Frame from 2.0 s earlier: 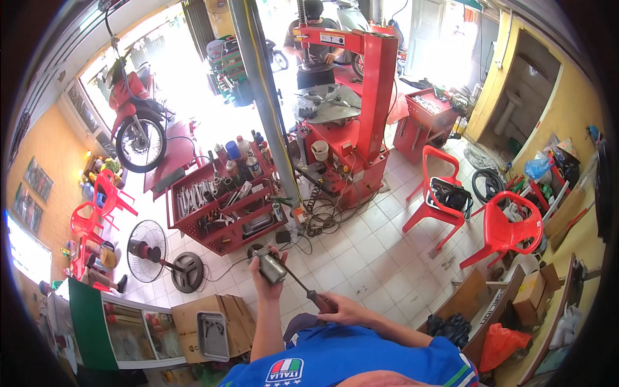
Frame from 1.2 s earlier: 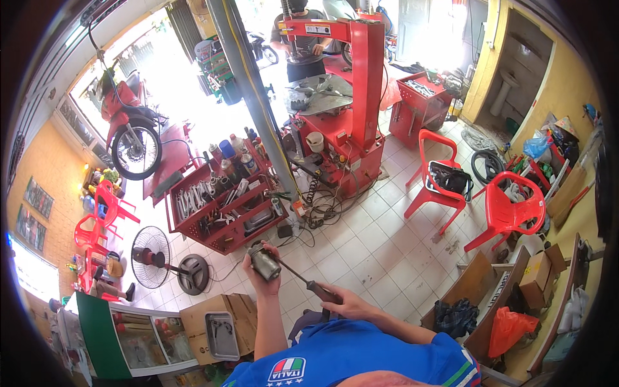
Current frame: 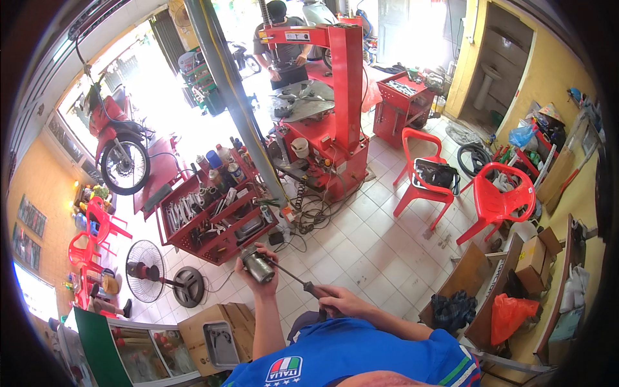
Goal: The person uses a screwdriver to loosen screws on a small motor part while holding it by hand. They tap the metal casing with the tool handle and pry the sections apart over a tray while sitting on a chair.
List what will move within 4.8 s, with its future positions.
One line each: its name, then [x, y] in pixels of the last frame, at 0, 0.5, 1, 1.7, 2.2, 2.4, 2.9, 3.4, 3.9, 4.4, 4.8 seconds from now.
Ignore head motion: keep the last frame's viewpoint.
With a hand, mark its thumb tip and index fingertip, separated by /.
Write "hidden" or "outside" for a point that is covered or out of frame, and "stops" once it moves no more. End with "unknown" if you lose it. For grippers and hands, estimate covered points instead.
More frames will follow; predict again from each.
small metal starter motor: [257, 266] [255, 267] [243, 268] [221, 280] [229, 284] [239, 281] [262, 282] [255, 286] [251, 295] [252, 291] [249, 289]
long screwdriver with red and black handle: [305, 284] [302, 286] [288, 291] [264, 300] [274, 306] [283, 303] [308, 304] [302, 307] stops
left hand: [236, 259]/[255, 244] [234, 260]/[250, 245] [224, 260]/[242, 245] [203, 271]/[214, 259] [209, 278]/[222, 264] [220, 274]/[235, 261] [243, 272]/[259, 260] [237, 279]/[248, 268] [232, 287]/[244, 275] [232, 284]/[244, 270] [229, 283]/[242, 269]
right hand: [319, 303]/[312, 286] [314, 304]/[310, 291] [295, 308]/[293, 297] [274, 322]/[271, 304] [284, 329]/[278, 315] [293, 323]/[290, 307] [316, 330]/[314, 311] [314, 328]/[310, 309] [314, 322]/[309, 307] [316, 320]/[310, 308] [314, 321]/[309, 315]

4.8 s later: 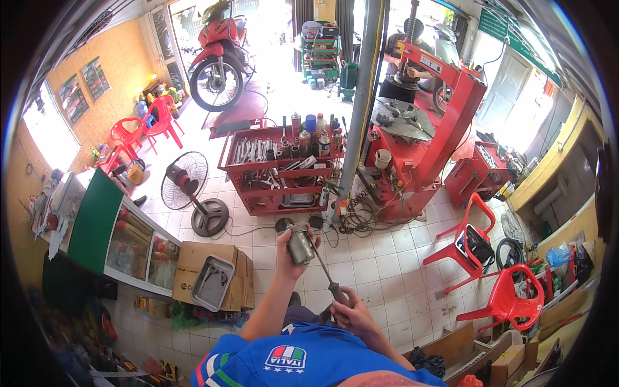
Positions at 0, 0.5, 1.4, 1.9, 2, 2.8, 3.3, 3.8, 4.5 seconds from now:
small metal starter motor: [301, 245] [297, 245] [300, 242] [305, 238] [306, 239] [308, 239] [307, 239] [312, 246] [318, 252]
long screwdriver with red and black handle: [332, 283] [332, 281] [337, 283] [335, 289] [335, 288] [335, 284] [330, 282] [337, 288] [340, 293]
left hand: [287, 229]/[305, 225] [282, 228]/[301, 224] [285, 224]/[300, 220] [280, 220]/[302, 217] [283, 222]/[302, 219] [288, 220]/[305, 219] [305, 223]/[301, 220] [316, 233]/[308, 227] [321, 240]/[315, 233]

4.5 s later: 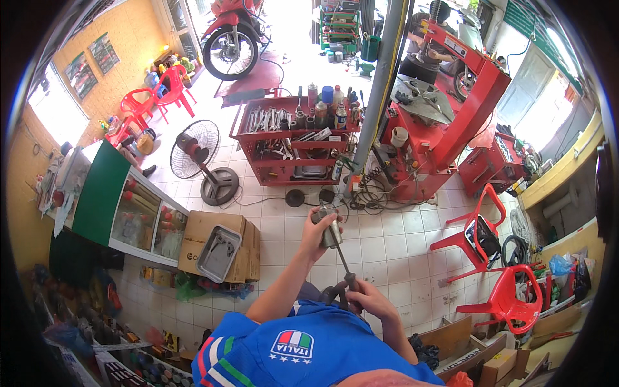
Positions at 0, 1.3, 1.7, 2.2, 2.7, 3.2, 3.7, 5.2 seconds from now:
small metal starter motor: [329, 228] [315, 217] [313, 217] [312, 221] [310, 217] [313, 219] [320, 224] [343, 238]
long screwdriver with red and black handle: [348, 273] [340, 262] [342, 261] [344, 258] [345, 256] [341, 261] [358, 275] [366, 249]
left hand: [333, 216]/[328, 208] [314, 201]/[312, 194] [311, 201]/[314, 195] [308, 202]/[313, 198] [302, 200]/[309, 195] [305, 202]/[312, 197] [312, 203]/[321, 200] [319, 209]/[332, 215]
right hand: [347, 295]/[342, 283] [341, 283]/[340, 271] [348, 280]/[345, 267] [363, 271]/[356, 263] [365, 269]/[359, 258] [352, 277]/[351, 263] [361, 292]/[356, 285] [349, 251]/[352, 238]

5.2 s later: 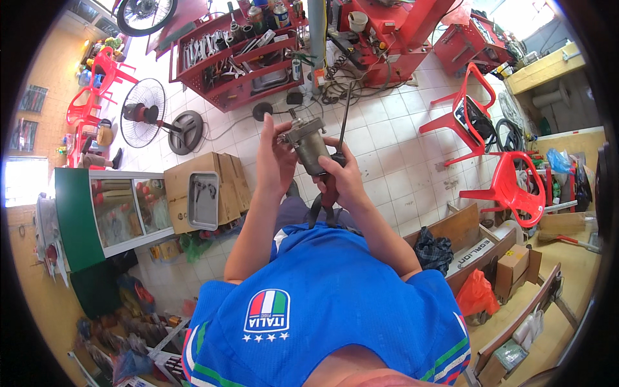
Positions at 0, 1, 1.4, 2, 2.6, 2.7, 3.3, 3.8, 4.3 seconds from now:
small metal starter motor: [309, 144] [289, 160] [291, 158] [289, 158] [287, 158] [288, 158] [288, 156] [282, 149] [276, 161]
long screwdriver with red and black handle: [339, 150] [327, 187] [323, 195] [325, 196] [322, 197] [322, 198] [324, 194] [321, 185] [312, 192]
left hand: [267, 120]/[288, 120] [266, 142]/[285, 140] [266, 139]/[284, 138] [264, 139]/[281, 138] [263, 140]/[279, 138] [263, 140]/[279, 138] [264, 141]/[277, 138] [256, 136]/[269, 131] [253, 148]/[266, 144]
right hand: [318, 159]/[320, 140] [325, 198]/[319, 187] [321, 207]/[320, 197] [322, 207]/[329, 201] [317, 207]/[326, 202] [317, 206]/[326, 202] [334, 215]/[336, 196] [345, 200]/[344, 191] [337, 209]/[335, 202]

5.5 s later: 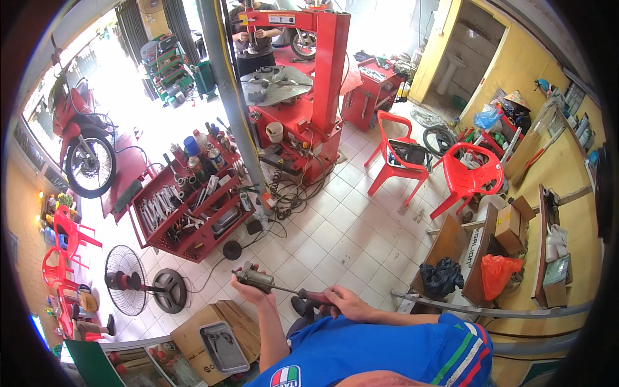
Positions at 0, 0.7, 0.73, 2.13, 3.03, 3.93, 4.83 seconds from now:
small metal starter motor: [255, 278] [247, 263] [247, 261] [243, 266] [242, 263] [253, 248] [257, 246]
long screwdriver with red and black handle: [298, 293] [287, 279] [287, 278] [283, 280] [283, 281] [294, 272] [296, 276]
left hand: [232, 276]/[241, 269] [223, 260]/[232, 251] [223, 258]/[233, 250] [218, 263]/[226, 254] [218, 259]/[226, 249] [228, 240]/[236, 231] [232, 238]/[241, 229]
right hand: [322, 303]/[321, 294] [311, 291]/[311, 279] [311, 290]/[311, 278] [307, 287]/[307, 284] [311, 291]/[309, 284] [321, 287]/[316, 284] [321, 294]/[315, 288]

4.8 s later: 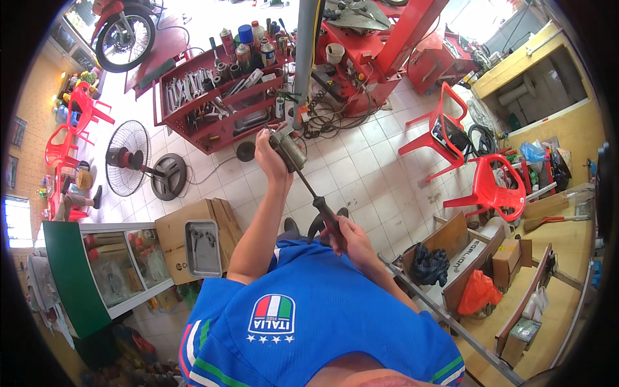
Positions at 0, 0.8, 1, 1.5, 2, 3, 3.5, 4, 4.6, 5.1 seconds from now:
small metal starter motor: [288, 150] [289, 151] [289, 151] [286, 150] [288, 153] [284, 163] [279, 165] [313, 162] [341, 164] [337, 165]
long screwdriver with red and black handle: [316, 197] [316, 199] [318, 198] [337, 204] [331, 202] [330, 203] [328, 204] [358, 204] [392, 207] [382, 204]
left hand: [265, 131]/[278, 126] [267, 131]/[281, 125] [265, 132]/[280, 125] [263, 132]/[283, 125] [264, 133]/[286, 127] [259, 144]/[277, 137] [254, 149]/[273, 142] [295, 144]/[313, 137] [330, 145]/[347, 138] [323, 146]/[342, 139]
right hand: [334, 226]/[329, 218] [333, 228]/[330, 218] [330, 227]/[333, 215] [336, 229]/[338, 222] [335, 226]/[337, 223] [340, 226]/[346, 222] [345, 228]/[346, 220] [378, 226]/[377, 219] [403, 236]/[399, 228] [396, 231]/[395, 224]

